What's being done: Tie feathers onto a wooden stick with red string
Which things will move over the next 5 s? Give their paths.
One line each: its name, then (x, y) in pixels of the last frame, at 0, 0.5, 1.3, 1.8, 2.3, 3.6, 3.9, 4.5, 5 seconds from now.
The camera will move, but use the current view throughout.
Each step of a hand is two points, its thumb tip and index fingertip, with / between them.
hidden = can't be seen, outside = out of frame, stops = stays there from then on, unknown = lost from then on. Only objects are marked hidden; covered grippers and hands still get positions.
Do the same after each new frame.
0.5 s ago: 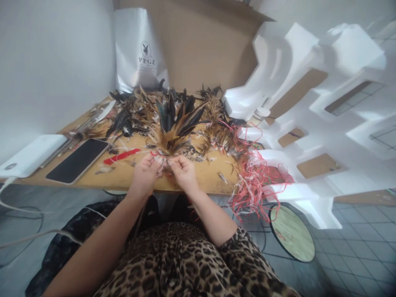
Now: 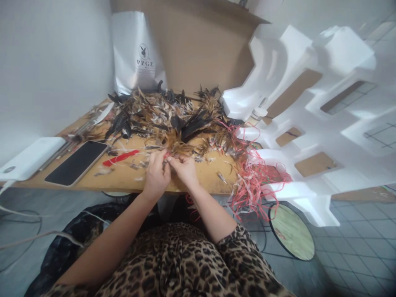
feather duster on wooden stick: (178, 142) (178, 141) (177, 139) (178, 137) (182, 135) (180, 123) (184, 124) (186, 127) (188, 130)
red string: (191, 205) (192, 200) (191, 202) (190, 193) (197, 195) (193, 172) (195, 174) stops
small brown feather tuft: hidden hidden hidden hidden hidden (204, 131) (202, 129) (188, 138) hidden
left hand: (169, 162)/(169, 151) (174, 162)/(176, 164) (173, 160)/(172, 155) (176, 153)/(178, 157) (182, 155)/(183, 157) (180, 142)/(180, 141) (183, 143)/(184, 142) (187, 145)/(186, 147) (189, 148)/(189, 148)
right hand: (167, 157)/(169, 162) (176, 161)/(176, 165) (172, 156)/(172, 161) (176, 155)/(177, 158) (180, 155)/(180, 158) (205, 132)/(206, 134) (201, 136)/(202, 134) (187, 142)/(190, 145) (185, 146)/(188, 149)

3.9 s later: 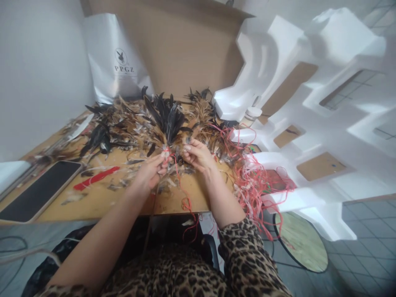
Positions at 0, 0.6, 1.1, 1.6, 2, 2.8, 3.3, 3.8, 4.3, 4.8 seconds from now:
feather duster on wooden stick: (167, 134) (169, 138) (170, 141) (168, 142) (170, 143) (164, 143) (165, 178) (153, 179) (127, 152) (140, 154)
red string: (183, 191) (183, 195) (183, 194) (182, 194) (182, 195) (188, 204) (191, 202) (192, 192) (187, 213) (155, 218)
small brown feather tuft: (187, 139) (172, 150) hidden hidden hidden hidden hidden hidden hidden hidden
left hand: (168, 155)/(168, 154) (170, 159)/(171, 161) (173, 163)/(174, 161) (171, 165)/(172, 161) (168, 166)/(171, 162) (152, 163)/(158, 161) (143, 186)/(153, 176) unknown
right hand: (185, 148)/(188, 145) (170, 156)/(175, 158) (168, 160)/(173, 162) (165, 163)/(166, 161) (166, 164)/(165, 161) (156, 171)/(151, 174) (152, 163)/(154, 163) (164, 163)/(167, 163) (176, 184)/(173, 178) (143, 174)/(147, 179)

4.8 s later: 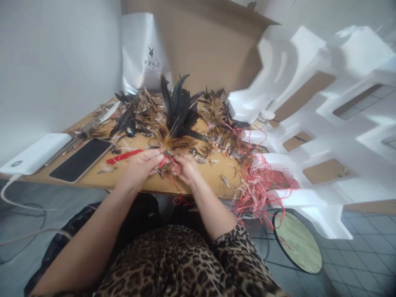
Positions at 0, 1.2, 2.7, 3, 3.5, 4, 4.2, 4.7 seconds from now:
feather duster on wooden stick: (170, 137) (173, 136) (178, 131) (179, 131) (176, 130) stops
red string: (178, 191) (168, 155) (198, 182) (197, 180) (196, 179) (194, 180) (194, 178) (196, 176)
small brown feather tuft: hidden hidden (214, 143) (213, 146) (213, 141) (178, 140) hidden hidden
left hand: (166, 158)/(165, 160) (166, 159)/(166, 150) (178, 149)/(177, 150) (177, 149)/(176, 150) (177, 148)/(175, 148) (174, 148)/(172, 147) (173, 149)/(172, 148) (178, 149)/(177, 149)
right hand: (170, 155)/(171, 160) (166, 156)/(169, 160) (211, 150)/(210, 151) (216, 151)/(215, 149) (210, 145)/(212, 146) (177, 146)/(178, 145) (175, 145)/(176, 146) (175, 146)/(174, 145)

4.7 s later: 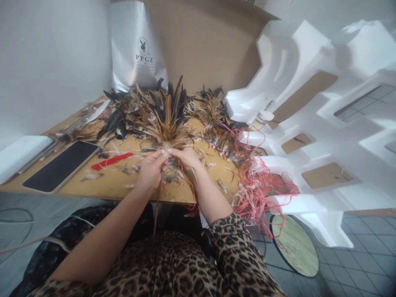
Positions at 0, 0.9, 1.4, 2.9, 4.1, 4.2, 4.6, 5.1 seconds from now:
feather duster on wooden stick: (168, 134) (160, 130) (160, 130) hidden (163, 141) stops
red string: (190, 184) (182, 187) (184, 196) (216, 183) (180, 213) stops
left hand: (171, 154)/(169, 153) (161, 150)/(162, 150) (158, 152)/(162, 149) unknown
right hand: (167, 150)/(167, 149) (162, 152)/(164, 156) (159, 157)/(158, 160) (193, 158)/(193, 158) (163, 161)/(163, 163) (163, 162)/(163, 163) (166, 167)/(163, 169) (165, 169)/(160, 172)

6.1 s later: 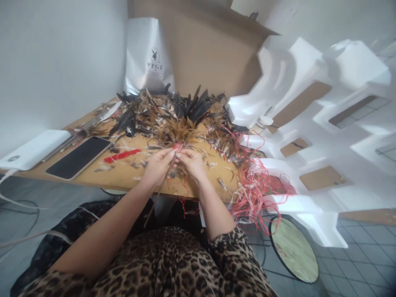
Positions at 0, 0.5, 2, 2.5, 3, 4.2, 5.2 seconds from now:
feather duster on wooden stick: (179, 132) (178, 133) (171, 133) (170, 134) (172, 137) (179, 141) (177, 164)
red string: (183, 202) (188, 195) (187, 171) (186, 187) (187, 191) (185, 183) (200, 187)
small brown feather tuft: hidden hidden (195, 139) (174, 142) hidden hidden hidden
left hand: (177, 152)/(177, 151) (177, 151)/(177, 154) (170, 151)/(169, 153) (169, 152)/(169, 153) (170, 154)/(169, 155) (169, 161)/(171, 152) (159, 168)/(167, 161)
right hand: (176, 154)/(175, 154) (173, 154)/(175, 157) (192, 149)/(195, 151) (171, 152)/(172, 154) (167, 154)/(173, 155) (168, 158)/(177, 161) (175, 148)/(176, 151)

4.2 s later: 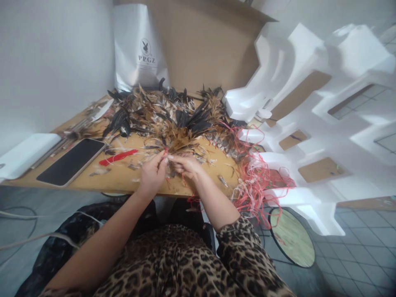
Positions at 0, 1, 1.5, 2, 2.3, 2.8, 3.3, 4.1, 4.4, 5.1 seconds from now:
feather duster on wooden stick: (178, 139) (177, 164) (176, 163) (151, 129) (170, 132) (158, 132) (163, 140) (168, 143) (170, 145) (169, 142)
red string: (186, 183) (201, 187) (195, 184) (175, 166) (162, 154) (154, 155) (159, 164) (179, 205) (178, 206) (177, 191)
left hand: (168, 161)/(169, 151) (157, 169)/(165, 161) (152, 171)/(160, 164) (143, 152)/(142, 156) (164, 155)/(163, 159) (156, 157)/(154, 160) (160, 165)/(159, 168) (162, 165)/(160, 161) (164, 169)/(159, 161) (168, 165)/(167, 161)
right hand: (167, 158)/(176, 161) (173, 148)/(175, 150) (169, 149)/(173, 149) unknown

